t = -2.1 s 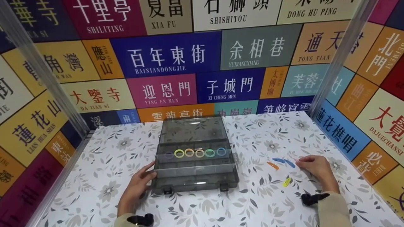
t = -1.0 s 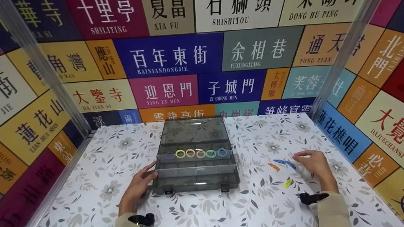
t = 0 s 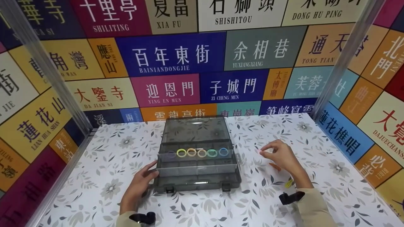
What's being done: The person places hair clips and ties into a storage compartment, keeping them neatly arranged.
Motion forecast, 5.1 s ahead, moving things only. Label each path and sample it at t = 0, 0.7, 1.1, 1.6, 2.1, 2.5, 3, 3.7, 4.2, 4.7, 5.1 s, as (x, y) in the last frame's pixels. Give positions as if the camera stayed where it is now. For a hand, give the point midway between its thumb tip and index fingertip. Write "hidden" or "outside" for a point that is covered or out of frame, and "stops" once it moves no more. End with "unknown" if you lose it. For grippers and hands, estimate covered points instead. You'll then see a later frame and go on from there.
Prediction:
pink hair clip: (258, 150) (229, 149) (212, 151) (193, 153) (181, 153) (172, 154) (166, 155) (162, 160) (163, 163) (168, 166) (172, 166)
right hand: (264, 149) (235, 148) (217, 149) (200, 150) (186, 151) (178, 152) (172, 153) (168, 157) stops

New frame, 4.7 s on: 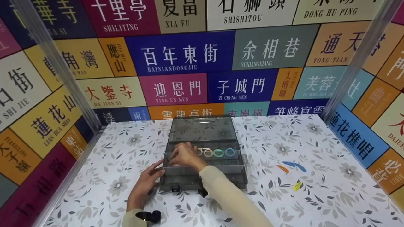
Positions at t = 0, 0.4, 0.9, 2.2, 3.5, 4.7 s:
right hand: (175, 159) (176, 156) (188, 157) (259, 142) (298, 148) (304, 164)

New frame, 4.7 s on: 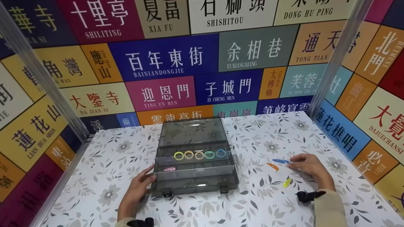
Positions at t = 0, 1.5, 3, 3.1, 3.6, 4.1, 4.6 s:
light blue hair clip: (288, 163) (287, 163) (260, 147) (256, 146) (234, 150) (212, 152) (194, 155)
right hand: (292, 160) (293, 161) (266, 146) (263, 146) (241, 149) (219, 150) (201, 153)

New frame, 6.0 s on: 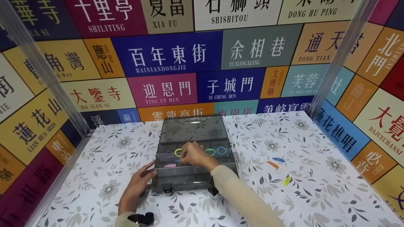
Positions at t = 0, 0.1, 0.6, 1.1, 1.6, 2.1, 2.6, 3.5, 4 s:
right hand: (185, 159) (186, 160) (186, 161) (185, 160) (189, 156) (210, 152) (240, 144) (277, 144) (281, 152)

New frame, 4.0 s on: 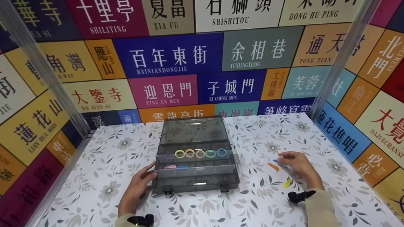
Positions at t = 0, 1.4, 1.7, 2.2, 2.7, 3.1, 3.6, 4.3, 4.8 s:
darker blue hair clip: (278, 161) (277, 161) (277, 161) (277, 161) (276, 158) (269, 153) (257, 149) (229, 148) (212, 148)
right hand: (282, 154) (283, 159) (282, 160) (283, 161) (281, 155) (275, 150) (263, 148) (235, 146) (217, 146)

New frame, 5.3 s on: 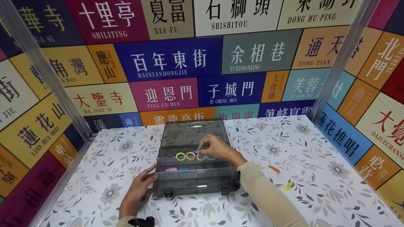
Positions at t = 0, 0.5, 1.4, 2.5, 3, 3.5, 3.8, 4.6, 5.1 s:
darker blue hair clip: (198, 151) (191, 158) (190, 167) (193, 170) stops
right hand: (203, 149) (197, 158) (198, 165) (199, 157) (209, 154) (229, 155) (246, 151) (273, 154) (278, 162)

